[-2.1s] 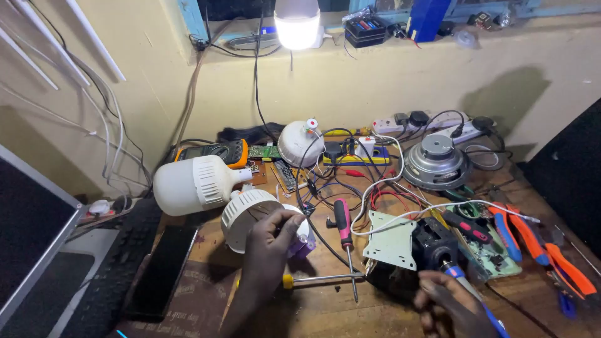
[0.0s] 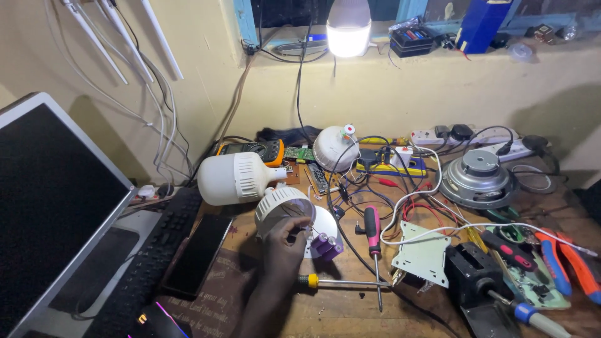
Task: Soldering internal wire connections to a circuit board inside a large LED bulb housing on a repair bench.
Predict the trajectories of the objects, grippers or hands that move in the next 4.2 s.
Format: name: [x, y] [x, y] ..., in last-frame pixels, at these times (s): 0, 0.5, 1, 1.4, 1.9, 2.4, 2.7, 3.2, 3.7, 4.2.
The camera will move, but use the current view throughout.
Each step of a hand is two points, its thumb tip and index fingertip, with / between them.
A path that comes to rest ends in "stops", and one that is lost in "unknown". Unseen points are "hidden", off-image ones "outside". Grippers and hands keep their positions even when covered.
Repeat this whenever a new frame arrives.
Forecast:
blue and grey soldering iron: [543, 322] [495, 271] [462, 236] [442, 214] [348, 192] [333, 201] [332, 204] [326, 192] [358, 173] [330, 190]
left hand: [303, 234]/[311, 220] [303, 234]/[312, 220] [301, 235]/[312, 219] [304, 235]/[314, 216] [303, 229]/[310, 218] [295, 228]/[303, 214] [304, 225]/[313, 210] [305, 233]/[319, 225] [295, 227]/[310, 215] [307, 218]/[305, 213]

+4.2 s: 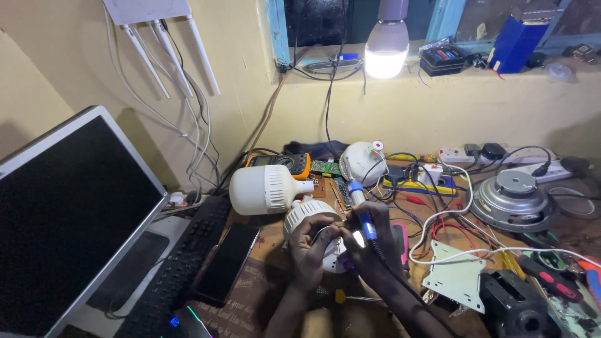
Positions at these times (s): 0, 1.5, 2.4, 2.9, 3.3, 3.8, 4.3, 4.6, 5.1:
blue and grey soldering iron: [360, 201] [404, 211] stops
right hand: [339, 228]/[358, 213] [418, 196]/[407, 205] [418, 197]/[407, 205] [420, 197]/[408, 207] [420, 197]/[408, 206] [420, 197]/[407, 206] [418, 197]/[412, 211] [419, 199]/[407, 205] [419, 199]/[406, 206]

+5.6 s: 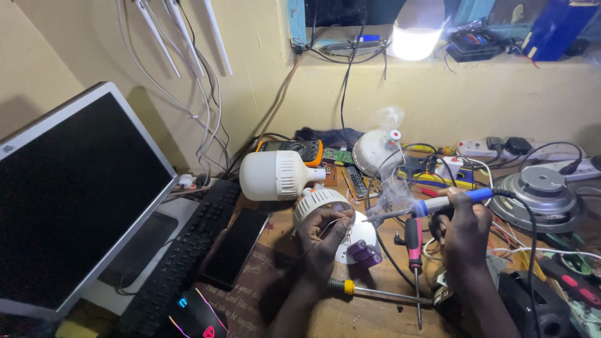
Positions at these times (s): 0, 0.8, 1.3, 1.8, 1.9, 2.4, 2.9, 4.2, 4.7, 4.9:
blue and grey soldering iron: [436, 204] [424, 206] [424, 206] [433, 205] [437, 204] [452, 200] [451, 200] [387, 221] [397, 215] [395, 217]
thin solder wire: [330, 223] [329, 225] [329, 227] [330, 226] [330, 226] [317, 256] [312, 283] [345, 256] [341, 297] [341, 297]
left hand: [348, 220]/[346, 218] [349, 220]/[349, 220] [350, 221]/[350, 219] [349, 222]/[348, 221] [348, 222]/[348, 221] [341, 231]/[339, 233] [331, 269]/[350, 256] [346, 234]/[348, 230] [350, 237]/[353, 234] [351, 237]/[353, 233]
right hand: [450, 190]/[438, 201] [440, 191]/[428, 203] [439, 192]/[424, 200] [449, 192]/[433, 199] [452, 190]/[439, 200] [472, 189]/[455, 196] [474, 189]/[456, 195] [360, 263]/[373, 226] [360, 253]/[382, 225] [358, 251]/[382, 226]

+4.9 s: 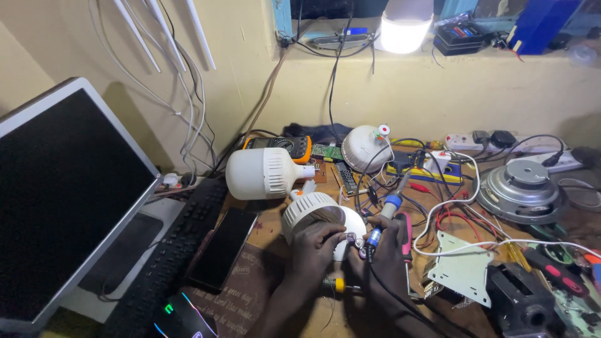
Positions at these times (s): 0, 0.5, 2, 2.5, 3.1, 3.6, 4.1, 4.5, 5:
blue and grey soldering iron: [387, 213] [379, 215] [412, 298] [409, 280] [378, 240] [378, 241] [405, 283] [411, 307] [403, 306]
left hand: [343, 235]/[346, 231] [350, 244]/[348, 242] [346, 252]/[341, 247] [350, 255]/[343, 248] [352, 252]/[348, 249] [347, 255]/[342, 248] stops
right hand: [351, 248]/[374, 222] [354, 246]/[369, 221] [420, 310]/[421, 292] [405, 297]/[411, 274] [360, 267]/[378, 234] [358, 271]/[378, 238] [401, 294]/[411, 286] [412, 318]/[418, 305] [403, 318]/[409, 304]

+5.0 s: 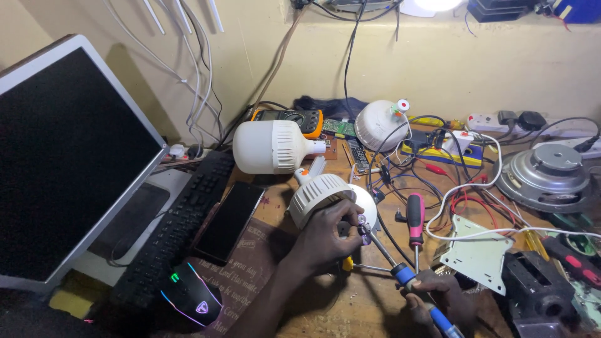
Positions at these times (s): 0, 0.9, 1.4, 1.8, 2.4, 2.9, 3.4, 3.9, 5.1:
blue and grey soldering iron: [413, 286] [420, 286] [414, 286] [420, 292] [415, 291] [414, 289] [415, 290] [405, 296] [403, 298]
left hand: [358, 235]/[353, 227] [356, 233]/[356, 228] [358, 235]/[353, 231] [354, 233]/[353, 230] [355, 238]/[360, 225] [358, 240]/[357, 229] [358, 241]/[366, 222] [356, 239]/[365, 222] [358, 241]/[357, 228]
right hand: [412, 299]/[420, 285] [418, 299]/[420, 284] [409, 294]/[421, 283] [418, 304]/[422, 291] [412, 301]/[421, 288] [411, 301]/[418, 289] [414, 306]/[414, 292] [403, 308]/[405, 293] [391, 309]/[399, 304]

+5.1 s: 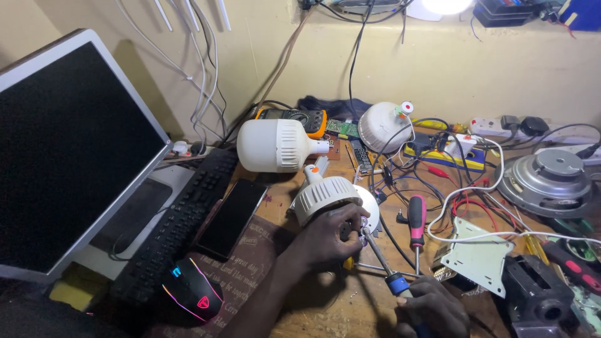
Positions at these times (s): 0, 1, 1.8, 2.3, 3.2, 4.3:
blue and grey soldering iron: [406, 298] [404, 297] [416, 268] [390, 221] [403, 219] [441, 236]
purple battery pack: [364, 231] [364, 231] [366, 233] [368, 234] [377, 229] [360, 251]
left hand: [361, 241]/[360, 228] [361, 241]/[355, 232] [354, 231]/[362, 213] [354, 229]/[366, 205] [333, 239]/[351, 228] [353, 213]/[360, 210]
right hand: [393, 309]/[402, 304] [393, 309]/[401, 305] [408, 283]/[419, 267] [362, 254]/[392, 221] [379, 240]/[404, 213] [425, 250]/[448, 227]

